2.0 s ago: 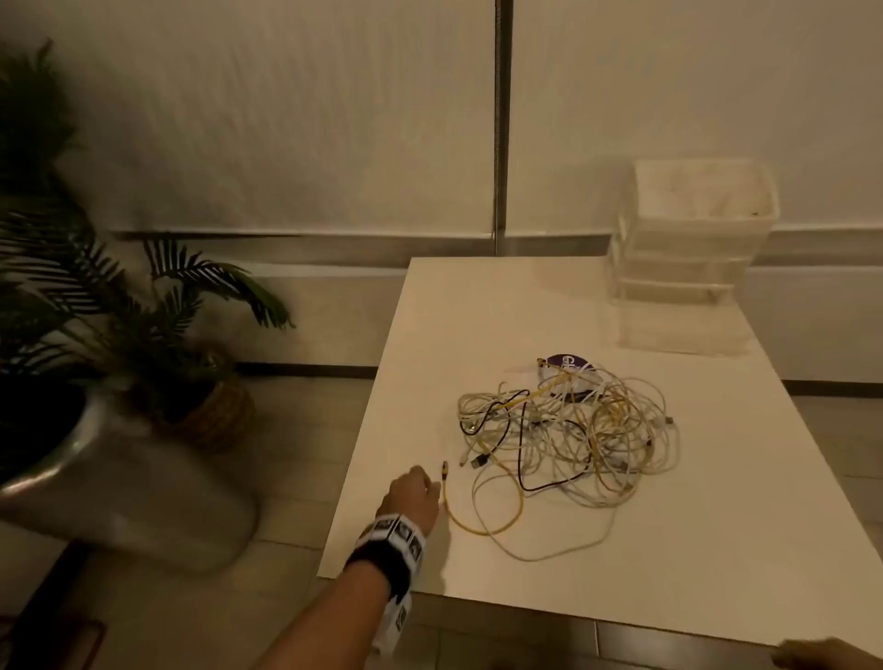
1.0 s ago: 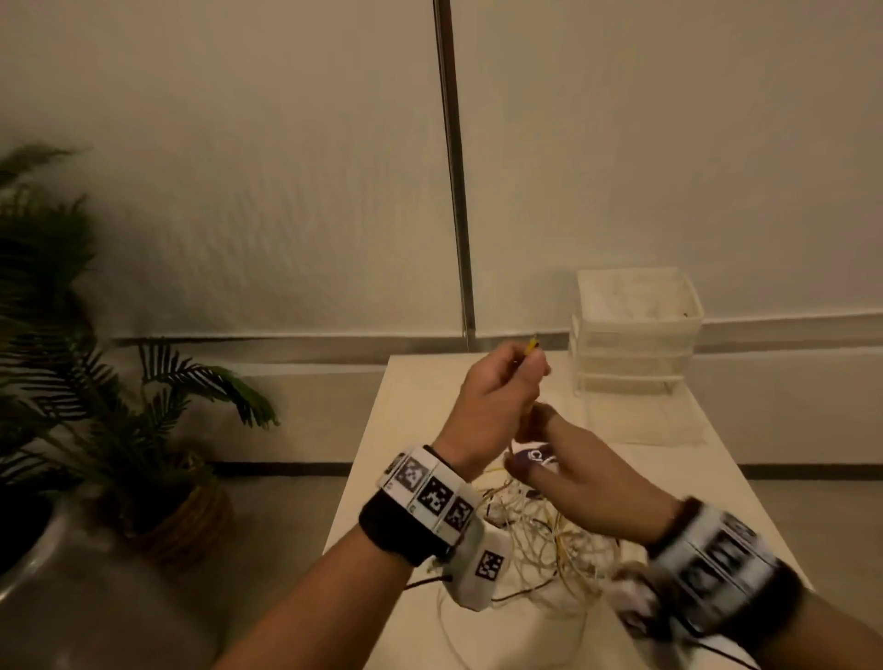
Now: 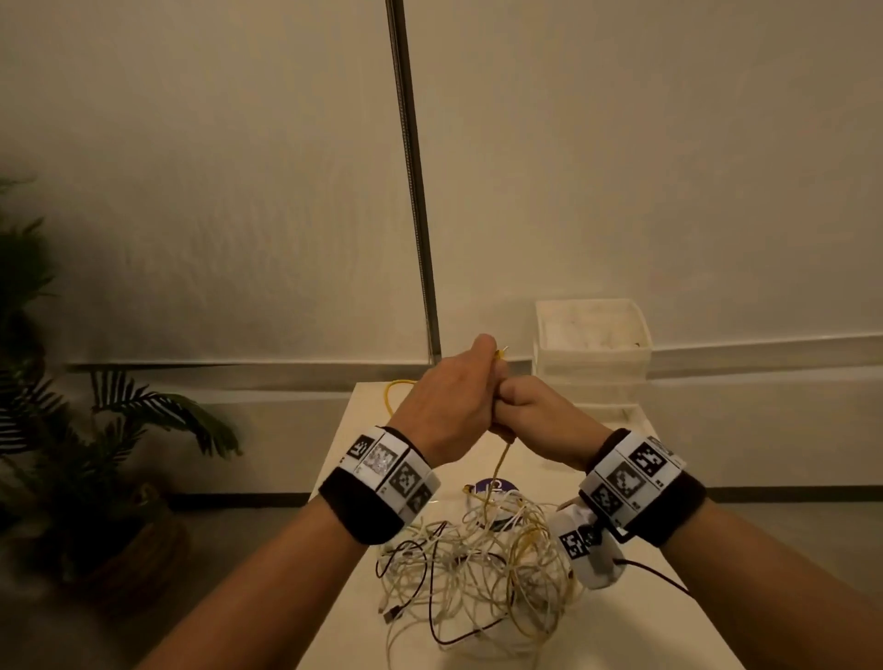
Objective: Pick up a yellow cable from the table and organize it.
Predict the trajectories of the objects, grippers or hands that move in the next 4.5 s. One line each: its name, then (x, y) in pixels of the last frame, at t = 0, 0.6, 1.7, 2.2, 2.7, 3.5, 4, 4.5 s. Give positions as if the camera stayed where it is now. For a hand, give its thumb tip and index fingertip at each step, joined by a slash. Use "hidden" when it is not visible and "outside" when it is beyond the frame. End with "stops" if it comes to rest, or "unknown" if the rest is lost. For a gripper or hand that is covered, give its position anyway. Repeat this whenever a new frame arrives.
yellow cable: (502, 449) (520, 451) (497, 418) (452, 465) (398, 619) (323, 459) (434, 397) (447, 457)
black cable: (432, 594) (432, 594) (432, 594) (432, 594) (432, 594) (432, 594) (448, 536) (460, 404)
left hand: (502, 359)/(490, 371) (471, 369)/(485, 350) (485, 380)/(477, 387) (362, 385)/(369, 418) (290, 489)/(263, 534) (257, 464)/(261, 510) (434, 404)/(431, 404) (428, 307)/(443, 324)
right hand: (489, 409)/(490, 429) (475, 384)/(487, 420) (505, 432)/(489, 463) unknown

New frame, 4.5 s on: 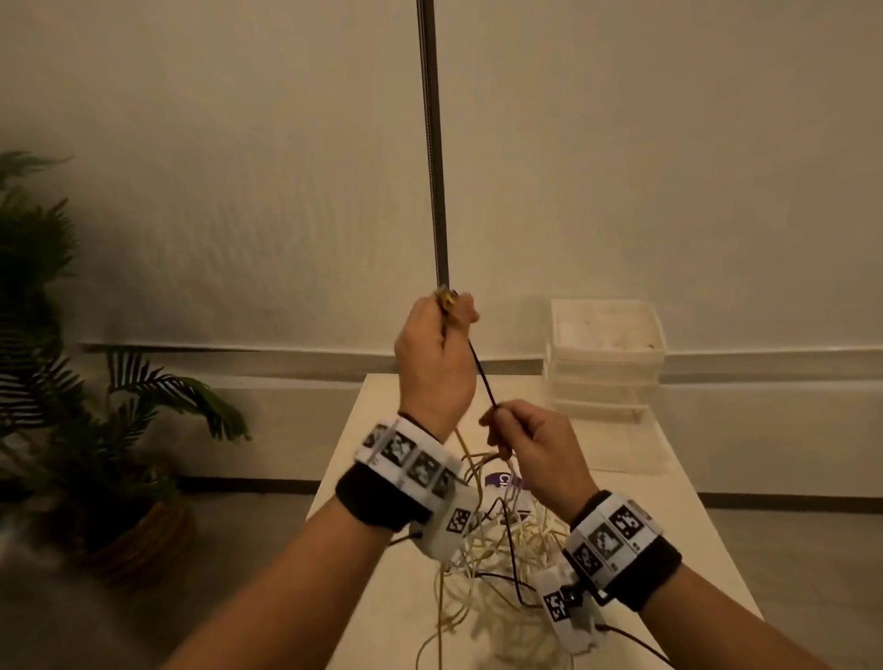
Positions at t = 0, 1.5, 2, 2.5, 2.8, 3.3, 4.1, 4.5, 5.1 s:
yellow cable: (462, 449) (522, 349) (413, 521) (409, 515) (536, 347) (533, 347) (461, 348) hidden hidden
black cable: (490, 394) (592, 498) (517, 339) (519, 344) (544, 368) (543, 421) (524, 420) hidden hidden
left hand: (462, 298)/(474, 316) (520, 349)/(532, 292) (451, 298)/(464, 277) (468, 304)/(480, 282) (528, 347)/(527, 352) (538, 349)/(563, 309) (460, 355)/(460, 378) unknown
right hand: (499, 409)/(482, 421) (541, 349)/(540, 382) (568, 379)/(557, 410) (572, 376)/(564, 411) (565, 364)/(545, 391) (571, 412)/(567, 447) (575, 476)/(573, 522) unknown

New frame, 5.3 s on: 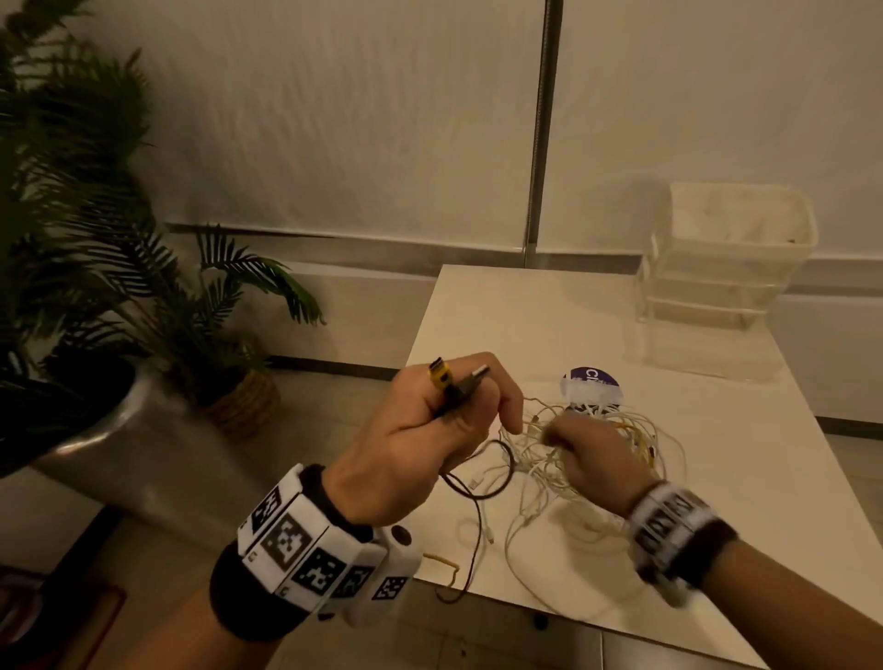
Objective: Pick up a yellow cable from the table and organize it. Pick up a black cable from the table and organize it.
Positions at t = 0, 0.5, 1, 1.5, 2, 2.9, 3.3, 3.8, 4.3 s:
yellow cable: hidden (380, 457) (471, 419) (643, 155) (722, 407) (599, 343) (630, 433) (621, 406) (653, 448)
black cable: hidden (417, 473) (517, 408) (700, 337) (732, 378) (671, 351) (671, 404) (656, 383) (700, 413)
white cable: hidden (485, 500) (589, 301) (704, 293) (701, 280) (670, 272) (718, 298) (715, 225) (731, 328)
tangled pile of cables: (593, 470) (593, 470) (610, 446) (645, 455) (618, 471) stops

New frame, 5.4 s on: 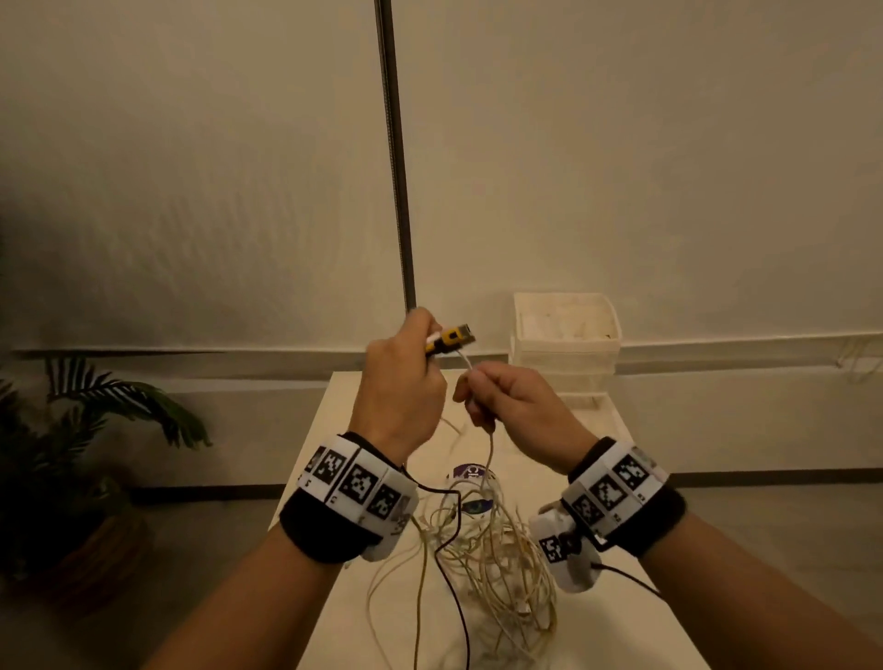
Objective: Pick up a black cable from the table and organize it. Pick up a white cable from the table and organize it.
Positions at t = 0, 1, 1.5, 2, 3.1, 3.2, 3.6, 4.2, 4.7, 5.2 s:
yellow cable: (422, 553) (420, 596) hidden hidden (400, 406) (423, 395) (458, 354) (401, 326) (481, 399) (436, 354)
black cable: (455, 518) (463, 545) hidden hidden (398, 569) (434, 552) (478, 507) (461, 513) (442, 554) (428, 496)
white cable: (476, 380) (500, 401) hidden hidden (405, 393) (430, 383) (466, 346) (416, 312) (475, 391) (423, 351)
white cable: hidden hidden hidden hidden (474, 446) (472, 451) (500, 440) (467, 409) (519, 441) (489, 395)
tangled pile of cables: (494, 566) (494, 566) (494, 566) (494, 566) (471, 569) (491, 562) stops
left hand: (419, 347)/(438, 343) (420, 399)/(454, 370) unknown
right hand: (473, 375)/(460, 401) (516, 421)/(502, 444) unknown

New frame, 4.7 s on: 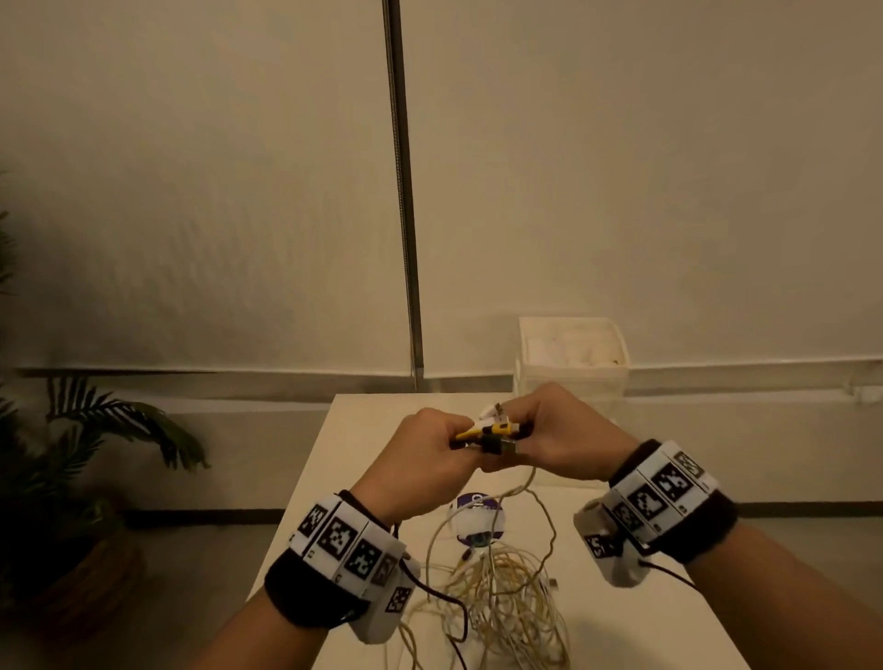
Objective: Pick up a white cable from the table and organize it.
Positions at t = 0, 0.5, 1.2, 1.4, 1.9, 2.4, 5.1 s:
yellow cable: (490, 431) (443, 383) (444, 436) (497, 439) (439, 361) (497, 443) outside
black cable: (448, 600) (434, 535) (400, 546) (462, 551) (448, 509) (458, 592) outside
white cable: (483, 423) (430, 380) (444, 425) (486, 427) (426, 354) (487, 430) outside
white cable: (530, 477) (498, 427) (494, 429) (503, 474) (485, 374) (541, 507) (114, 639)
left hand: (484, 448)/(475, 471) (435, 397)/(440, 412) (428, 429)/(451, 393) (484, 431)/(486, 445) (419, 360)/(436, 314) (471, 437)/(485, 452) (141, 640)/outside
right hand: (480, 460)/(473, 450) (518, 449)/(496, 447) (514, 426)/(504, 437) (500, 412)/(488, 419) (513, 442)/(515, 477) (501, 432)/(495, 463) (400, 625)/(412, 620)

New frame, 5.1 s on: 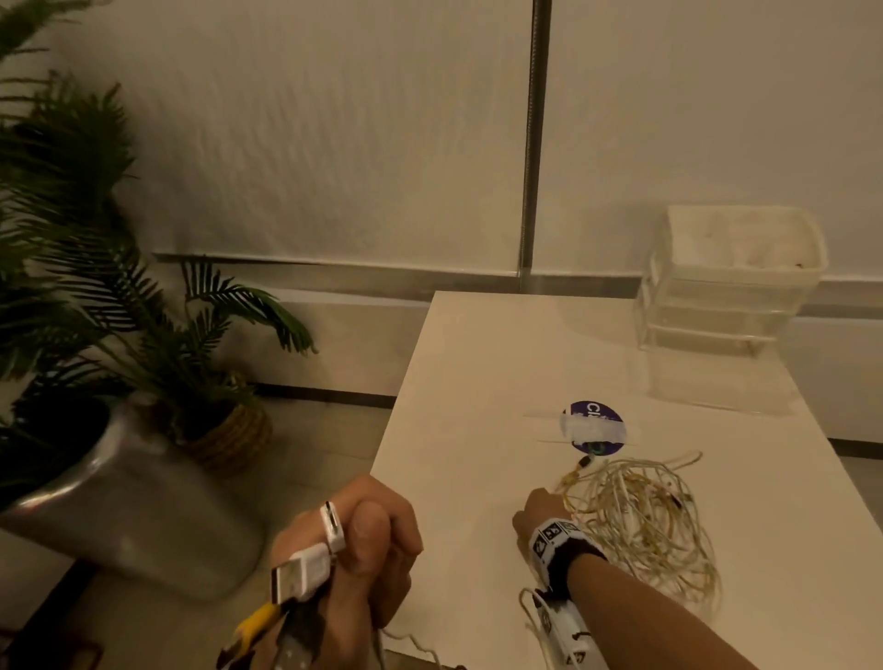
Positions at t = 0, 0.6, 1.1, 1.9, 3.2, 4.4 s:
yellow cable: (254, 626) (516, 456) (587, 495) (631, 463) (714, 458) (653, 383)
black cable: (295, 642) (540, 468) (603, 508) (673, 469) (766, 477) (664, 364)
white cable: (306, 571) (539, 441) (603, 477) (656, 440) (720, 436) (623, 365)
white cable: (333, 526) (558, 421) (622, 456) (663, 410) (762, 429) (675, 361)
white cable: hidden (647, 404) (676, 336) (721, 489) (781, 424) outside
left hand: (375, 540)/(402, 571) (584, 418)/(604, 469) (652, 467)/(665, 533) (656, 424)/(693, 469) (738, 467)/(805, 401) (635, 372)/(652, 333)
right hand: (520, 516)/(530, 512) (680, 419)/(641, 414) (717, 345)/(685, 325) (773, 470)/(763, 441) (744, 418)/(750, 444) outside/(882, 220)

